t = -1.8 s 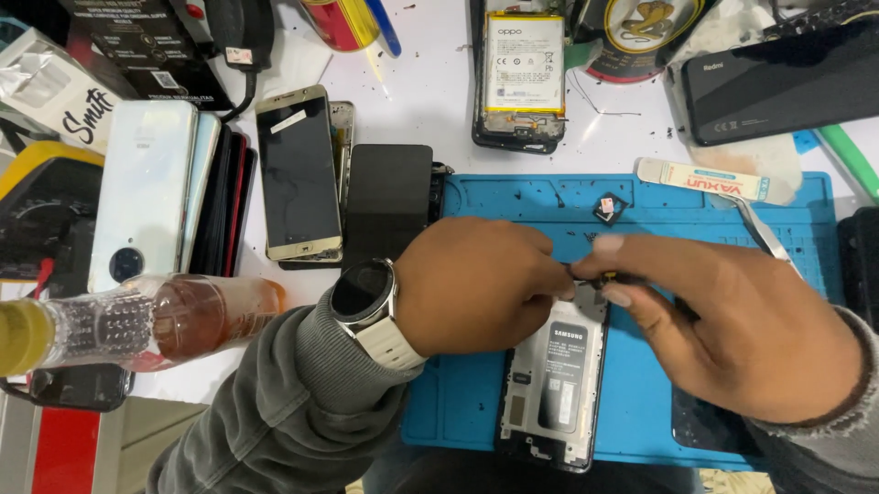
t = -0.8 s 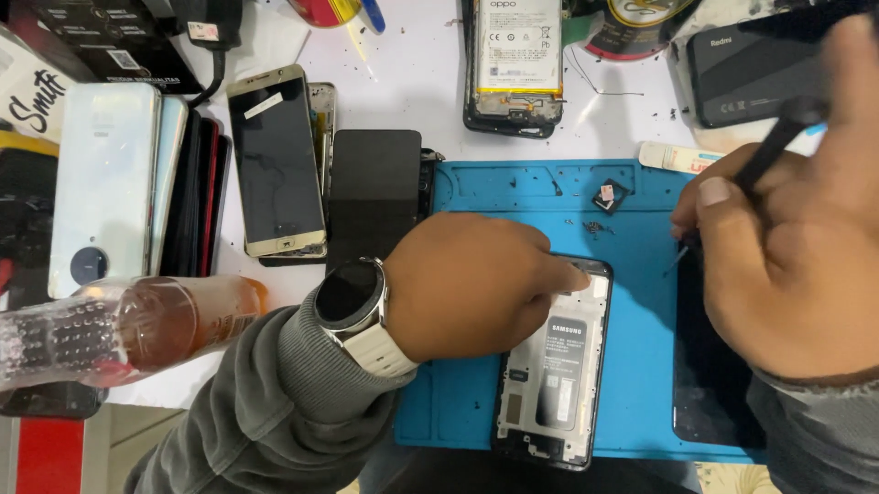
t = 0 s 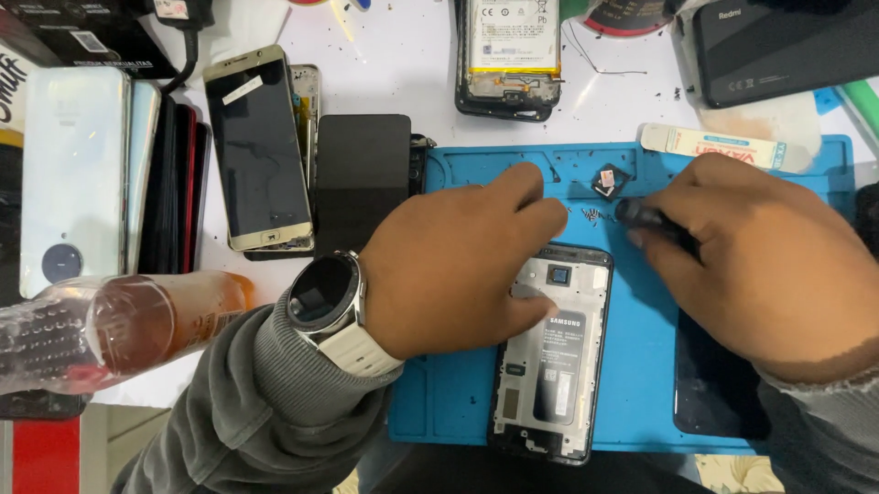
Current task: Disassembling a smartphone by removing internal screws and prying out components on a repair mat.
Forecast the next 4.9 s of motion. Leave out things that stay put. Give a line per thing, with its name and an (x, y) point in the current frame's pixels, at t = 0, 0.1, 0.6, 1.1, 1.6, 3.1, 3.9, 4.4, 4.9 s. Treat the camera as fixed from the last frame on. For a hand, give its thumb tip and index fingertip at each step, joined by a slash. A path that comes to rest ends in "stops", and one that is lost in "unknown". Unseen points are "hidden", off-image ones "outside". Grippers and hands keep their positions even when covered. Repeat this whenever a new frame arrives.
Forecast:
black and yellow precision screwdriver: (662, 226) (654, 228) (640, 216) (647, 227) (635, 262) (719, 237) (657, 247) (657, 250) (652, 253)
left hand: (549, 304)/(538, 235) (549, 321)/(530, 247) (540, 235)/(512, 230) (519, 190)/(485, 222) (489, 184)/(480, 210) (559, 267)/(526, 244) (550, 286)/(532, 235) stops
right hand: (644, 236)/(653, 219) (633, 241)/(641, 220) (634, 227)/(640, 209) (637, 227)/(654, 225) (619, 259)/(623, 253) (737, 235)/(691, 227) (658, 205)/(646, 231) (660, 208)/(650, 231) (653, 217)/(642, 233)

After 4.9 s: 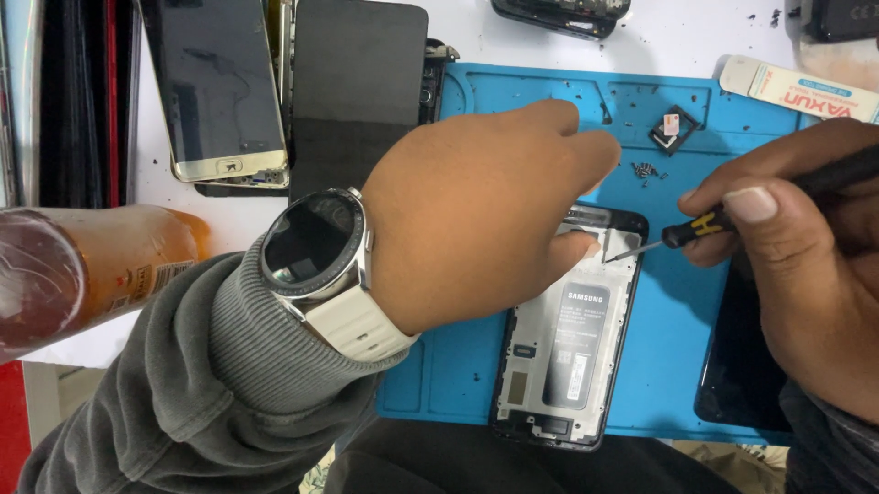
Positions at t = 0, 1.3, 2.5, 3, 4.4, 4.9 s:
black and yellow precision screwdriver: (722, 220) (696, 294) (694, 289) (686, 310) (634, 279) (688, 269)
left hand: (578, 247)/(565, 189) (585, 247)/(559, 196) (587, 246)/(559, 200) (580, 242)/(560, 199) (593, 232)/(550, 207) (578, 245)/(565, 207)
right hand: (741, 173)/(709, 193) (727, 337)/(695, 273) (666, 342)/(676, 230) (658, 325)/(635, 248) (723, 336)/(664, 283) (711, 276)/(669, 232)

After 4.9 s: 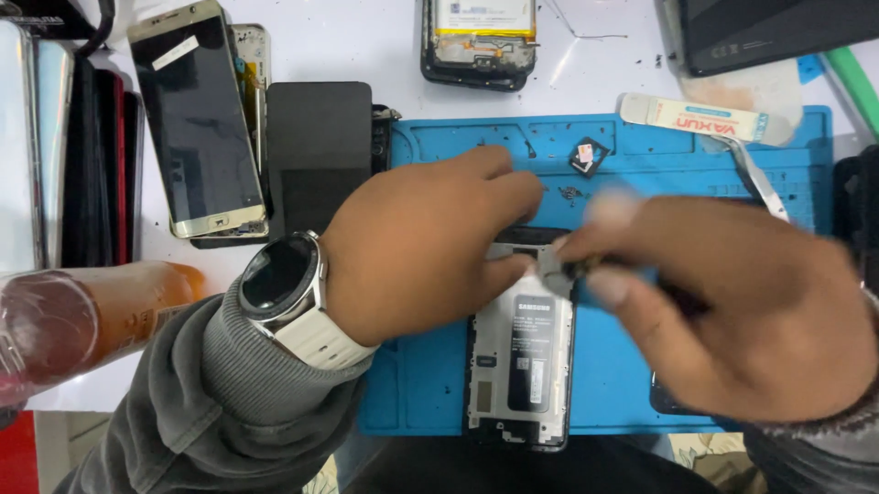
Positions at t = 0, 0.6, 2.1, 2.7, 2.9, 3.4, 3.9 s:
black and yellow precision screwdriver: (593, 272) (721, 152) (652, 209) (574, 313) (592, 324) (774, 295) (674, 281)
left hand: (520, 262)/(500, 230) (504, 275)/(482, 293) (512, 341)/(543, 246) (511, 344)/(532, 246) (512, 346)/(544, 237) (511, 346)/(539, 242) (497, 329)/(507, 292)
right hand: (607, 275)/(577, 242) (693, 150)/(668, 194) (626, 212)/(642, 193) (589, 309)/(568, 284) (612, 322)/(577, 277) (712, 228)/(726, 252) (686, 257)/(655, 259)

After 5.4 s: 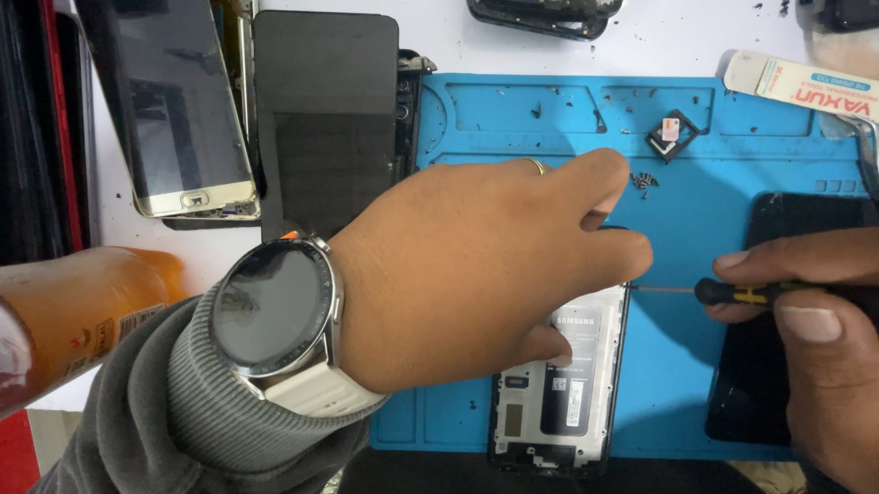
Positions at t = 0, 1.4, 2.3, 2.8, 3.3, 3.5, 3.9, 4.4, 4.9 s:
opened Samsung smartphone: (562, 354) (561, 352) (560, 351) (560, 350) (560, 350) (562, 352) (561, 351) (564, 351) (590, 317)
black and yellow precision screwdriver: (766, 294) (759, 323) (762, 322) (769, 323) (752, 332) (753, 332) (772, 311) (857, 250) outside
left hand: (548, 348)/(576, 274) (545, 343)/(571, 273) (539, 348)/(614, 244) (542, 350)/(611, 237) (549, 339)/(554, 289) (554, 341)/(560, 294) (537, 343)/(556, 282) (487, 414)/(642, 311) (606, 421)/(551, 251)
right hand: (802, 275)/(741, 260) (712, 361)/(728, 285) (724, 352)/(721, 298) (722, 346)/(715, 293) (771, 339)/(699, 291) (748, 338)/(681, 287) (724, 325)/(706, 279) outside/(863, 205) outside/(867, 189)

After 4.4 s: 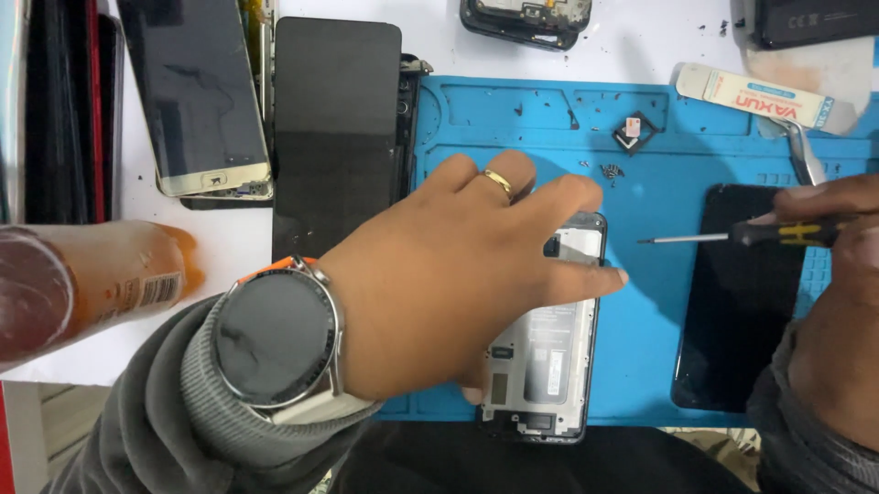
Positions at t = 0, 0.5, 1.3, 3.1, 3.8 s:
opened Samsung smartphone: (543, 327) (566, 297) (562, 285) stops
black and yellow precision screwdriver: (790, 233) (810, 224) (672, 189) (792, 233) (711, 246)
left hand: (473, 386)/(608, 283) (581, 391)/(529, 232) outside outside outside
right hand: (848, 223)/(795, 197) outside/(796, 182) (640, 205)/(661, 181) (779, 310)/(747, 253) (739, 219)/(693, 231)

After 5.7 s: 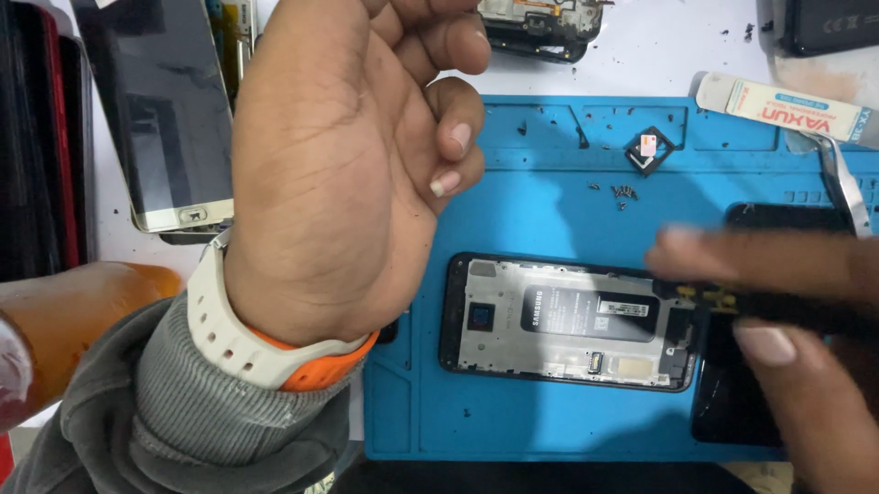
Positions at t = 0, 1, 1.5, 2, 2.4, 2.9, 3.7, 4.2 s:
black and yellow precision screwdriver: (735, 301) (733, 308) (731, 250) (730, 209) (681, 205) (583, 291) (590, 338) (603, 331)
left hand: outside outside outside outside outside/(459, 2) (381, 5)/(462, 14) outside/(464, 3) (374, 3)/(460, 14)
right hand: (797, 338)/(767, 301) (732, 317)/(706, 284) unknown

